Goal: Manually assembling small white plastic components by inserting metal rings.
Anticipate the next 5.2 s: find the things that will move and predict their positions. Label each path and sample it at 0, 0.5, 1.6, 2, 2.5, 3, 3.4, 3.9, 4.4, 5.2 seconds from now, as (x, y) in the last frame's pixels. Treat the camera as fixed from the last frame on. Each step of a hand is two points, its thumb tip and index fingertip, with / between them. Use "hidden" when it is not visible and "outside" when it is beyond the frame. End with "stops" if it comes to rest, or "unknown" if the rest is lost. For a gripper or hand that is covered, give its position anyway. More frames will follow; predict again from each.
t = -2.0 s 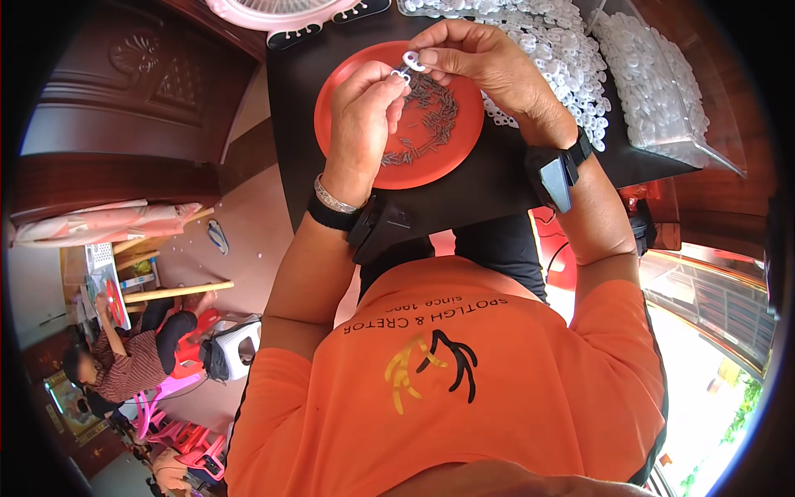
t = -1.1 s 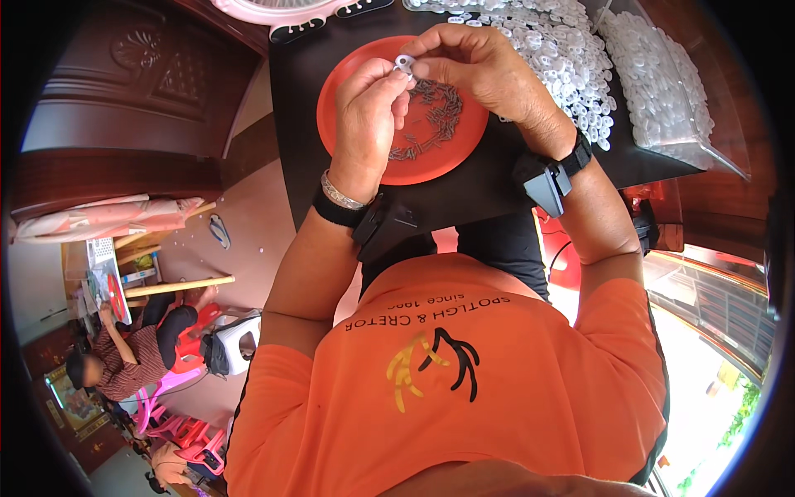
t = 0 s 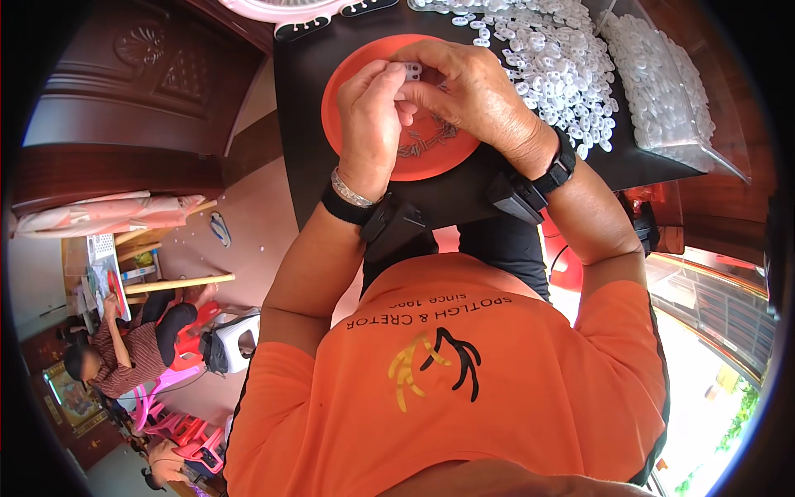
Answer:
white oval cord-lock housing: (411, 71) (414, 71) (414, 66) outside hidden hidden hidden hidden hidden hidden
right hand: (401, 94)/(402, 59) (404, 89)/(411, 67) (405, 85)/(408, 58) outside unknown

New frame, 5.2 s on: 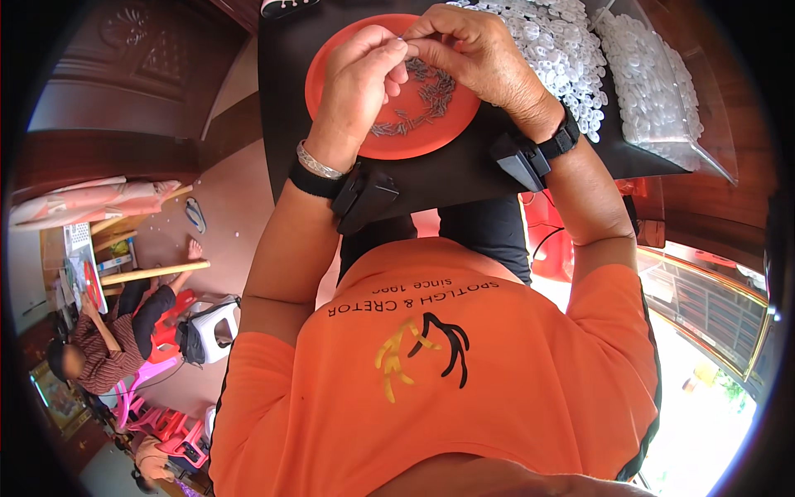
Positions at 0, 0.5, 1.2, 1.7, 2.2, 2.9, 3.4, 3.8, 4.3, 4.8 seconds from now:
white plastic cord-lock plunger: (402, 42) (366, 33) (376, 37) (395, 48) (404, 45) (409, 51) (408, 49) (408, 52) (399, 47) (394, 43)
left hand: (394, 41)/(407, 56) (357, 29)/(371, 41) (365, 32)/(375, 48) (386, 42)/(395, 58) (400, 43)/(408, 59) (406, 49)/(412, 69) (405, 49)/(411, 68) (407, 51)/(410, 71) (393, 46)/(401, 63) (391, 42)/(397, 60)
right hand: (413, 44)/(409, 37) (406, 104)/(396, 92) (409, 55)/(413, 50) (416, 30)/(426, 53) (410, 45)/(410, 52) (421, 32)/(423, 48) (415, 34)/(421, 50) (410, 40)/(416, 53) (446, 18)/(448, 20) (491, 44)/(490, 33)

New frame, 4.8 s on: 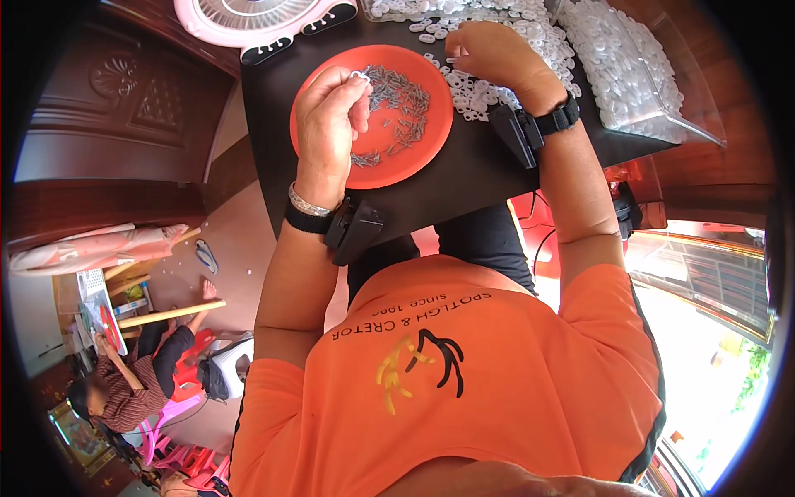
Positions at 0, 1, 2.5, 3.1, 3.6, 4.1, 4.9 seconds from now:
white oval cord-lock housing: hidden (383, 72) (370, 73) (369, 74) (369, 84) (376, 83) (444, 29)
right hand: (459, 58)/(457, 48) (391, 75)/(375, 69) (384, 77)/(377, 71) (378, 91)/(373, 74) (374, 102)/(367, 72) (372, 100)/(371, 80) (421, 30)/(417, 9)

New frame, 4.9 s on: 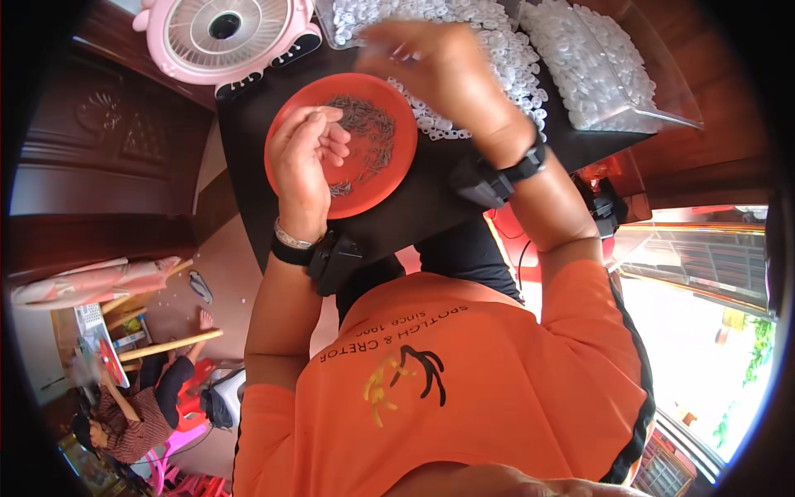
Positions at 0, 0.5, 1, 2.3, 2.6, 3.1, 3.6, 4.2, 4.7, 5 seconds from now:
white plastic cord-lock plunger: hidden hidden hidden hidden hidden (416, 90) (330, 104) (325, 106) (304, 104) (307, 104)
left hand: (317, 113)/(338, 115) (319, 109)/(341, 114) (320, 106)/(342, 109) (329, 108)/(351, 115) (343, 110)/(362, 119) (349, 113)/(368, 121) (326, 108)/(345, 116) (321, 109)/(336, 118) (302, 109)/(312, 114) (303, 108)/(314, 115)
right hand: (380, 56)/(374, 35) outside (536, 136)/(532, 112) (470, 99)/(471, 85) (470, 132)/(470, 123) (425, 88)/(418, 85) (337, 96)/(333, 96) (339, 104)/(336, 107) (362, 144)/(359, 139) (367, 139)/(362, 134)

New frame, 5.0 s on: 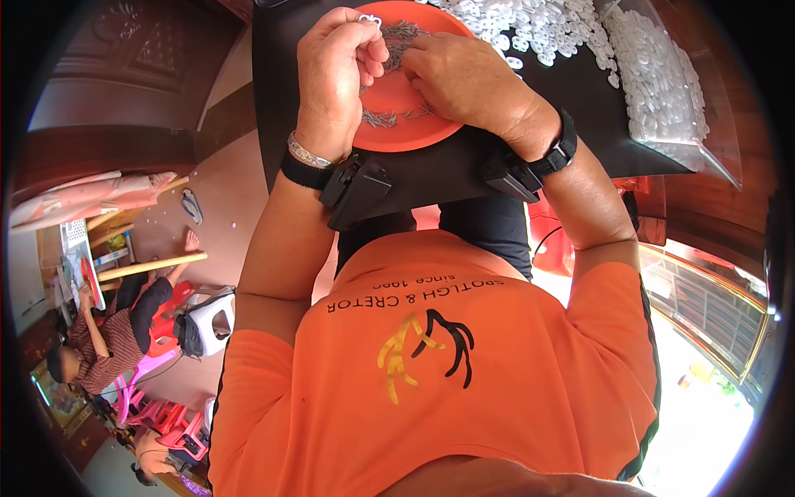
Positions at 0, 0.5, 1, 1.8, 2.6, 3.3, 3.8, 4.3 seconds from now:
white plastic cord-lock plunger: (370, 21) (391, 30) (421, 50) (407, 42) (419, 55) (424, 60) (429, 64) (416, 45)
left hand: (365, 23)/(375, 35) (389, 32)/(397, 41) (415, 53)/(419, 62) (400, 41)/(405, 56) (412, 53)/(411, 70) (419, 59)/(416, 74) (428, 63)/(425, 80) (415, 45)/(411, 65)
right hand: (421, 77)/(417, 71) (415, 36)/(407, 25) (416, 52)/(410, 34) (430, 34)/(421, 19) (434, 47)/(414, 29) (437, 52)/(424, 36) (435, 58)/(420, 43) (433, 24)/(421, 26)

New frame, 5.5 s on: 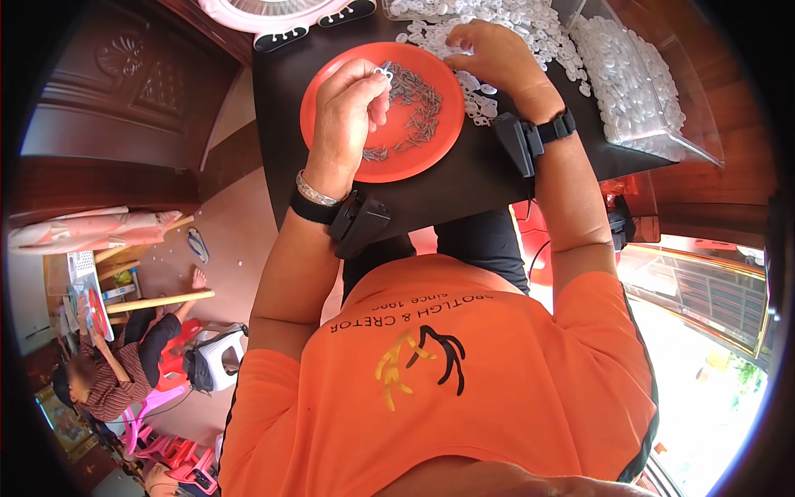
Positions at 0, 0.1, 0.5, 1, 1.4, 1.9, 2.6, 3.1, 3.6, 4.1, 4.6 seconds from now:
white oval cord-lock housing: hidden hidden (462, 47) (416, 46) (397, 66) (397, 66) (395, 63) (388, 71) (386, 78) (387, 81) (394, 80)
right hand: (452, 53)/(454, 42) (450, 56)/(456, 45) (456, 50)/(455, 46) (428, 45)/(415, 36) (412, 67)/(394, 57) (404, 71)/(397, 67) (408, 60)/(398, 54) (400, 76)/(394, 69) (394, 99)/(389, 73) (387, 96)/(386, 75) (391, 91)/(389, 78)

